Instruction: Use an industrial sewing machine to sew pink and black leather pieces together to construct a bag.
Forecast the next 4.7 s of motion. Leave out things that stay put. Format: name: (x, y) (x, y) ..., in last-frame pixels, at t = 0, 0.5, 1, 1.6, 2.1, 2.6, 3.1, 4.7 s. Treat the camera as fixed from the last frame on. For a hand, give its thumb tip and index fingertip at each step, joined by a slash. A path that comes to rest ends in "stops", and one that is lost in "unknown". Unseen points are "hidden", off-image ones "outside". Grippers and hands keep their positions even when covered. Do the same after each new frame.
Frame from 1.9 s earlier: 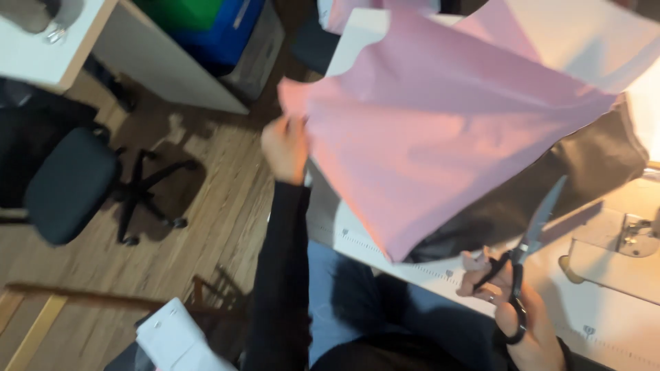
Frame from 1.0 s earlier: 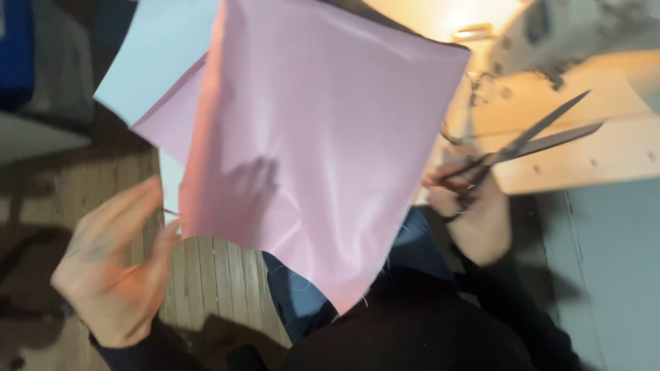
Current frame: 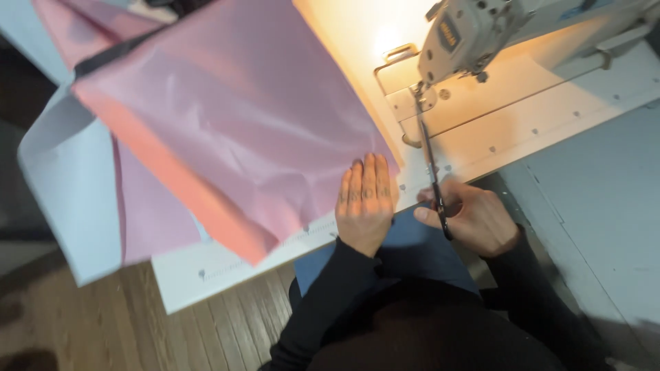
pink and black leather bag panels: (232, 134) (223, 144) (228, 146) (240, 137) (253, 126) (252, 129) (251, 123) (257, 154)
black-handled scissors: (431, 170) (431, 161) (432, 182) (464, 155) (428, 143) (425, 155) (426, 134) (450, 118)
left hand: (377, 176)/(374, 152) (398, 185)/(399, 165) (400, 184)/(403, 170) (399, 187)/(406, 174) (401, 186)/(407, 174) (399, 188)/(403, 179) (406, 182)/(408, 189) (76, 130)/(73, 159)
right hand: (420, 214)/(432, 199) (428, 209)/(449, 198) (423, 227)/(454, 213) (451, 194)/(464, 186) (425, 187)/(453, 169) (415, 187)/(446, 181) (419, 178)/(453, 169) (420, 138)/(412, 124)

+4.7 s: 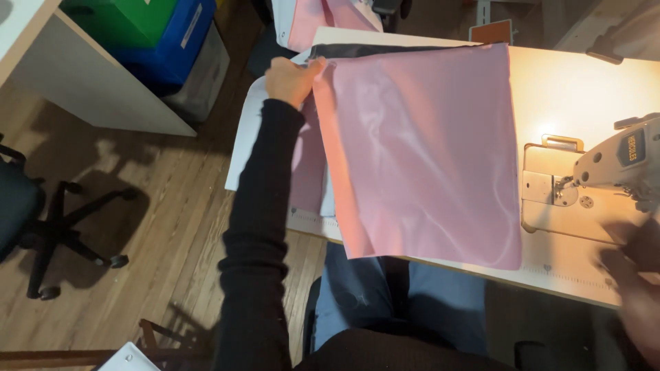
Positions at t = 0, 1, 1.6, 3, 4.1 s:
pink and black leather bag panels: (412, 155) (245, 199) (390, 247) (406, 248) (390, 221)
black-handled scissors: (637, 242) hidden (516, 83) stops
left hand: (315, 58)/(295, 75) (243, 52)/(223, 52) (388, 127)/(379, 106) (384, 122)/(388, 106) (299, 152)/(298, 143)
right hand: (596, 239)/(592, 222) (462, 93)/(481, 58) (476, 73)/(477, 52) (427, 99)/(431, 82) (497, 87)/(499, 82)

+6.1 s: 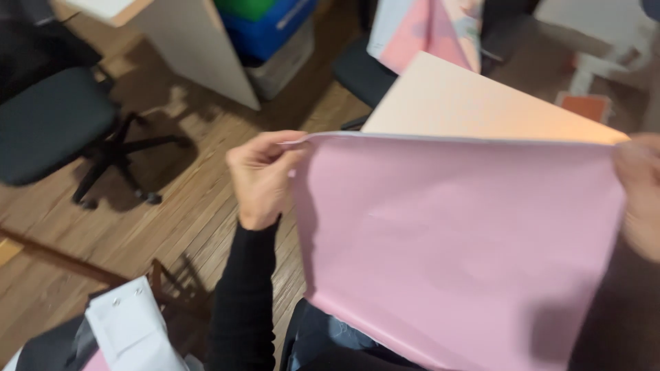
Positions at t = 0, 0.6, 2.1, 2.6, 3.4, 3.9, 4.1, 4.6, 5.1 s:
pink and black leather bag panels: (454, 247) (447, 240) (462, 259) (442, 252) (443, 250) (453, 234) (450, 241) (458, 238) (460, 235)
left hand: (300, 150)/(300, 133) (332, 139)/(318, 88) (486, 158)/(486, 146) (343, 154)/(347, 148) (346, 147)/(348, 141) (359, 138)/(359, 136) (359, 135)/(358, 132) (361, 142)/(363, 133) (349, 135)/(347, 129)
right hand: (631, 160)/(628, 160) (572, 139)/(570, 139) (539, 160)/(542, 153) (541, 170)/(543, 172) (532, 173)/(533, 172) (504, 170)/(515, 136) (490, 157)/(501, 152) (527, 176)/(533, 145) (583, 161)/(588, 151)

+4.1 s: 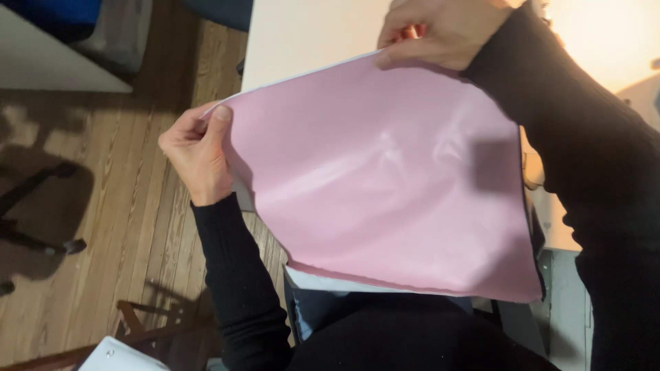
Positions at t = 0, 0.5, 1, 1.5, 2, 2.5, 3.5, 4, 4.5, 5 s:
pink and black leather bag panels: (382, 180) (387, 176) (389, 170) (372, 192) (412, 203) (412, 200) (415, 187) (425, 185) (415, 189) (412, 196)
left hand: (221, 107)/(218, 103) (228, 115)/(223, 102) (207, 115)/(200, 108) (175, 101)/(150, 72) (437, 77)/(428, 68) (458, 73)/(447, 62) (440, 72)/(424, 68) (435, 53)/(423, 46) (384, 71)/(371, 62) (374, 73)/(365, 73)
right hand: (380, 64)/(392, 48) (429, 71)/(422, 25) (485, 18)/outside (472, 34)/(473, 33) (462, 61)/(461, 46) (477, 62)/(478, 47) (476, 58)/(474, 44) (492, 29)/(488, 24) (489, 35)/(484, 30) (482, 35)/(478, 29)

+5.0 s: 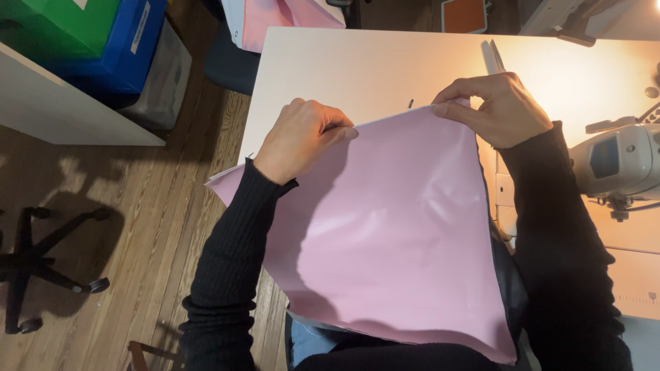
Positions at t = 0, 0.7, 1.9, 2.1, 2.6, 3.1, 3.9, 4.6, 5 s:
pink and black leather bag panels: (387, 232) (389, 243) (365, 254) (361, 250) (358, 269) (282, 214) (428, 319) (431, 310) (430, 305)
left hand: (355, 132)/(349, 132) (288, 160)/(285, 152) (221, 200)/(221, 193) (208, 192)/(209, 185) (183, 200)/(186, 188) (444, 50)/(437, 12) (502, 203)/(508, 196) (534, 195)/(535, 183) (544, 192)/(544, 182)
right hand: (439, 109)/(438, 104) (395, 115)/(392, 106) (412, 138)/(414, 126) (421, 127)/(427, 123) (456, 145)/(459, 141) (505, 260)/(501, 255) outside outside outside

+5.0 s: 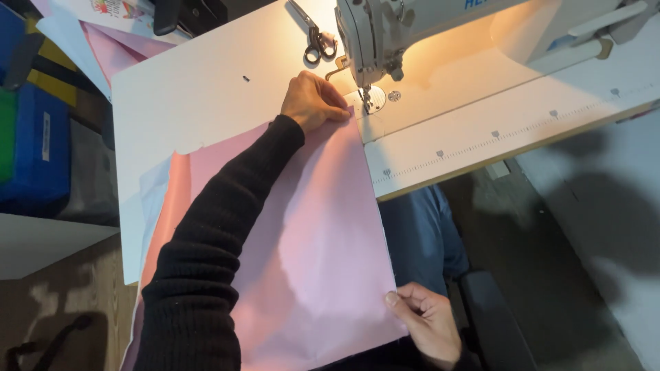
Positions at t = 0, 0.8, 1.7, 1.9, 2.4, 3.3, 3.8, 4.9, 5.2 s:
pink and black leather bag panels: (284, 247) (302, 237) (305, 236) (306, 236) (303, 238) (294, 240) (296, 239) (279, 227) (265, 231)
left hand: (344, 111)/(339, 103) (353, 105)/(340, 99) (368, 100)/(356, 90) (365, 99)/(352, 92) (358, 95)/(346, 85) (363, 95)/(350, 74) (365, 100)/(337, 83) (381, 111)/(365, 112) (375, 122)/(360, 95)
right hand: (390, 294)/(386, 299) (415, 292)/(425, 302) (429, 286)/(436, 297) (433, 284)/(435, 295) (434, 281)/(437, 291) (427, 278)/(427, 287) (426, 277)/(425, 284) (414, 279)/(409, 284) (401, 285)/(395, 286)

